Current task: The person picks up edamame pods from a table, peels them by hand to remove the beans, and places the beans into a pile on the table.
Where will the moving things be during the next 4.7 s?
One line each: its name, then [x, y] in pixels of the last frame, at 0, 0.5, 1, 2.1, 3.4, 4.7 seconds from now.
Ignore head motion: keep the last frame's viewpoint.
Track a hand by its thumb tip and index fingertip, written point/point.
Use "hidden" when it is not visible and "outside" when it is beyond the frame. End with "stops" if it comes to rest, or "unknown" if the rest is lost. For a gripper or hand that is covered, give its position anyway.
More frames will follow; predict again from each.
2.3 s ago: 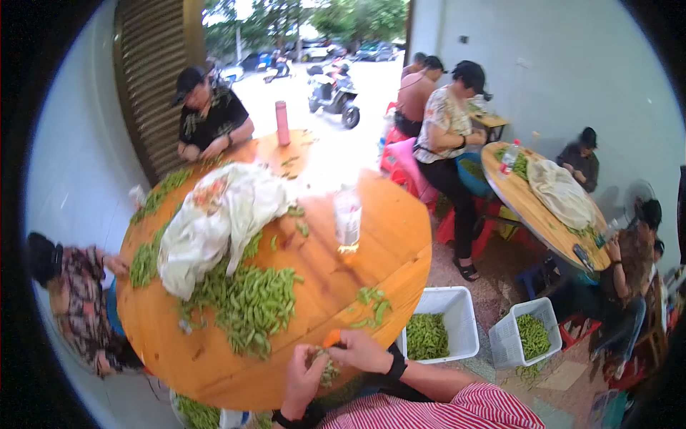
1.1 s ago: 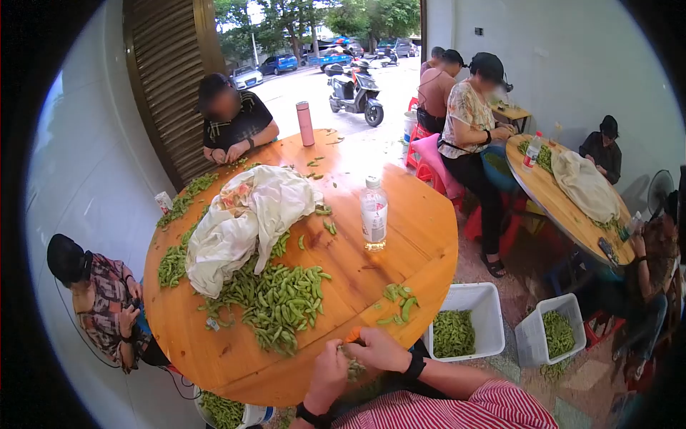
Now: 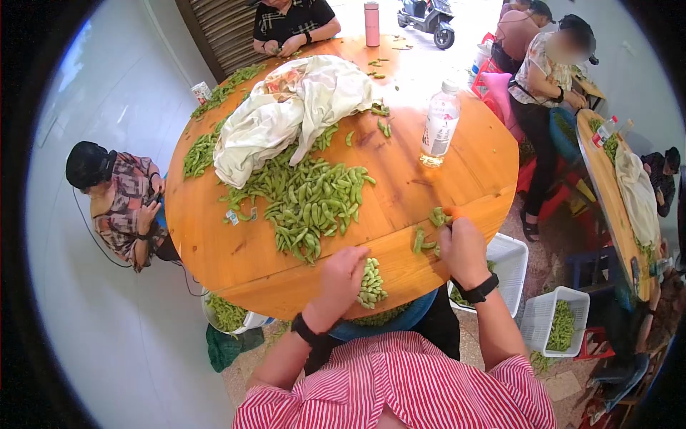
small black-handled knife: [448, 225] [404, 261] [390, 265] [390, 271] [398, 268] [398, 269]
green edamame pod: hidden [334, 230] [375, 267] [375, 275] [377, 272] [377, 270]
left hand: [366, 264]/[365, 253] [336, 238]/[330, 230] [369, 268]/[371, 266] [367, 273]/[365, 272] [371, 275]/[368, 271] [371, 269]/[378, 265]
right hand: [445, 230]/[446, 219] [400, 263]/[401, 256] [382, 267]/[384, 261] [385, 275]/[381, 266] [384, 270]/[383, 267] [389, 269]/[391, 269]

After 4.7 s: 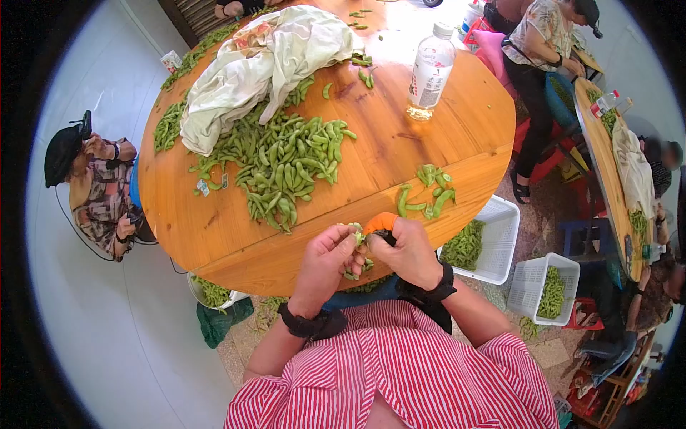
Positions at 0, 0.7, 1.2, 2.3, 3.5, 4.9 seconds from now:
green edamame pod: [360, 238] [434, 199] hidden hidden hidden hidden
left hand: [353, 237]/[361, 232] [316, 227]/[319, 220] [328, 251]/[327, 244] [329, 254]/[326, 246] [331, 255]/[328, 247] [331, 258]/[330, 250]
right hand: [373, 237]/[376, 236] [415, 221]/[413, 210] [414, 225]/[413, 218] [388, 269]/[388, 258] [377, 282]/[375, 271] [382, 278]/[376, 264]

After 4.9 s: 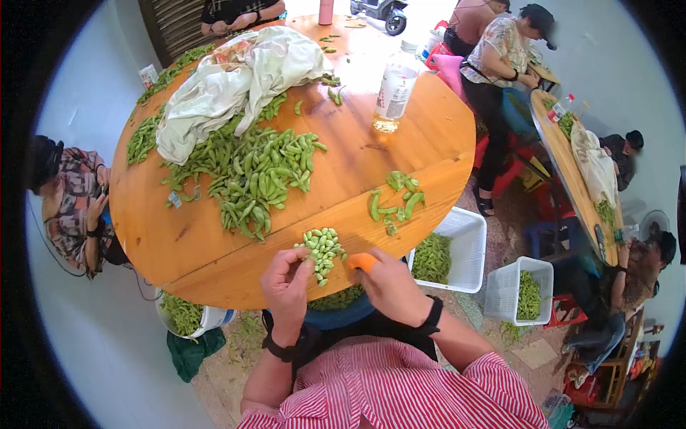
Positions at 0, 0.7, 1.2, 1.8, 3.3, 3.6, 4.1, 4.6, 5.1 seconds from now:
small black-handled knife: hidden [363, 282] hidden hidden hidden hidden hidden hidden [343, 228]
green edamame pod: [309, 257] [343, 286] [345, 295] [343, 278] [333, 260] [373, 217] hidden hidden hidden
left hand: [309, 261]/[307, 253] [338, 286]/[336, 278] [341, 290]/[338, 288] [334, 276]/[337, 274] [329, 263]/[334, 261] [317, 257]/[314, 251] [275, 220]/[265, 207] [282, 182]/[271, 176] [281, 179]/[278, 171]
right hand: [362, 278]/[355, 264] [355, 284]/[350, 270] [351, 290]/[352, 278] [352, 277]/[346, 272] [342, 278]/[353, 272] [375, 222]/[386, 221] [372, 217]/[369, 212] [339, 235]/[345, 230] [342, 231]/[344, 227]

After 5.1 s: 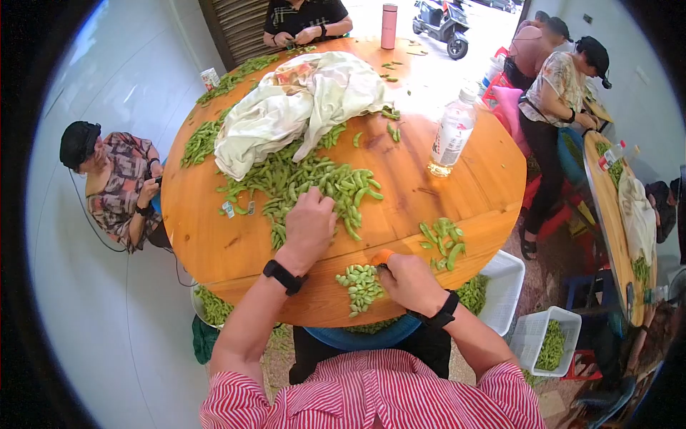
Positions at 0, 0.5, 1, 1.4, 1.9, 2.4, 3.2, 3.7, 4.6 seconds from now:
green edamame pod: hidden [366, 256] [371, 268] [369, 278] [368, 278] [363, 279] [366, 268] [379, 269] [376, 269]
left hand: [333, 213]/[331, 206] [359, 267]/[358, 260] [366, 276]/[363, 268] [362, 278]/[359, 275] [366, 283]/[361, 274] [354, 273]/[360, 280] [354, 275]/[353, 267] [366, 281]/[363, 273] [367, 274]/[371, 272]
right hand: [382, 271]/[385, 267] [378, 265]/[376, 261] [380, 270]/[386, 264] [380, 274]/[378, 267] [379, 276]/[377, 272] [372, 278]/[368, 276] [383, 270]/[385, 269] [381, 274]/[384, 267] [377, 275]/[374, 278]

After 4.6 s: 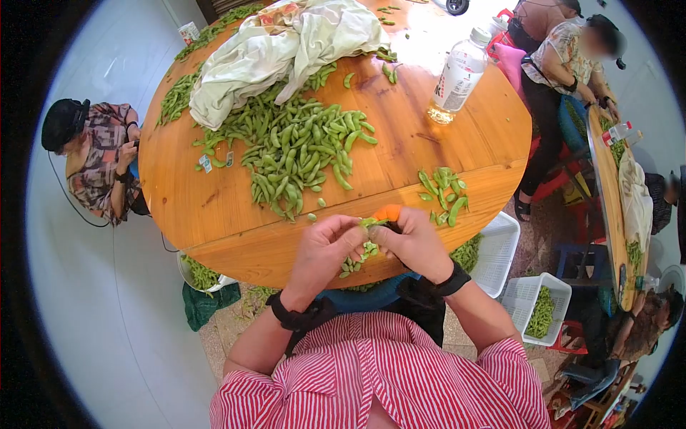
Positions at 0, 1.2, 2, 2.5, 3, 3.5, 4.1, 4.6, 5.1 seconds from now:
small black-handled knife: [390, 226] hidden hidden [394, 219] [393, 223] [392, 223] hidden hidden [399, 256]
green edamame pod: [371, 223] [427, 194] hidden hidden hidden hidden hidden hidden hidden
green edamame pod: hidden hidden [348, 185] [355, 202] [370, 218] [372, 223] [375, 228] [371, 227] [362, 229]
left hand: [360, 230]/[364, 227] [308, 214]/[313, 200] [340, 194]/[343, 180] [350, 216]/[349, 204] [367, 234]/[366, 221] [366, 237]/[367, 221] [366, 240]/[368, 231] [366, 237]/[365, 226] [350, 222]/[359, 229]
right hand: [372, 231]/[368, 234] [432, 201]/[442, 200] [398, 228]/[398, 217] [387, 219]/[391, 213] [382, 224]/[375, 223] [385, 225]/[383, 222] [384, 229]/[382, 235] [379, 232]/[375, 233] [374, 232]/[367, 233]

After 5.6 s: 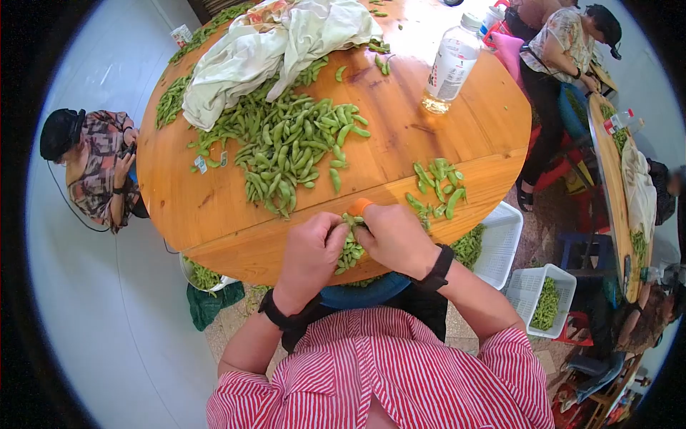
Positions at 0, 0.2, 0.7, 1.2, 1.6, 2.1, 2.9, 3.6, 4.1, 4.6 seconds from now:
small black-handled knife: hidden hidden hidden [373, 221] [373, 227] [387, 220] hidden hidden [392, 228] [377, 235]
green edamame pod: [353, 221] [351, 224] [352, 219] [354, 219] [353, 227] [368, 221] [414, 193] hidden hidden hidden
green edamame pod: [336, 180] [336, 180] [336, 180] [336, 180] [336, 180] [336, 180] [336, 180] [348, 191] [372, 225] [367, 236]
left hand: [344, 226]/[338, 224] [345, 233]/[341, 224] [330, 225]/[328, 218] [331, 226]/[335, 215] [343, 228]/[346, 219] [350, 218]/[350, 209] [341, 227]/[341, 221] [340, 199]/[338, 187] [369, 233]/[363, 227] [359, 242]/[355, 237]
right hand: [358, 228]/[373, 226] [359, 228]/[373, 226] [358, 224]/[375, 222] [362, 223]/[379, 221] [361, 232]/[373, 224] [376, 225]/[383, 217] [418, 198]/[422, 191] [409, 220]/[404, 209] [384, 229]/[387, 223] [377, 238]/[377, 229]

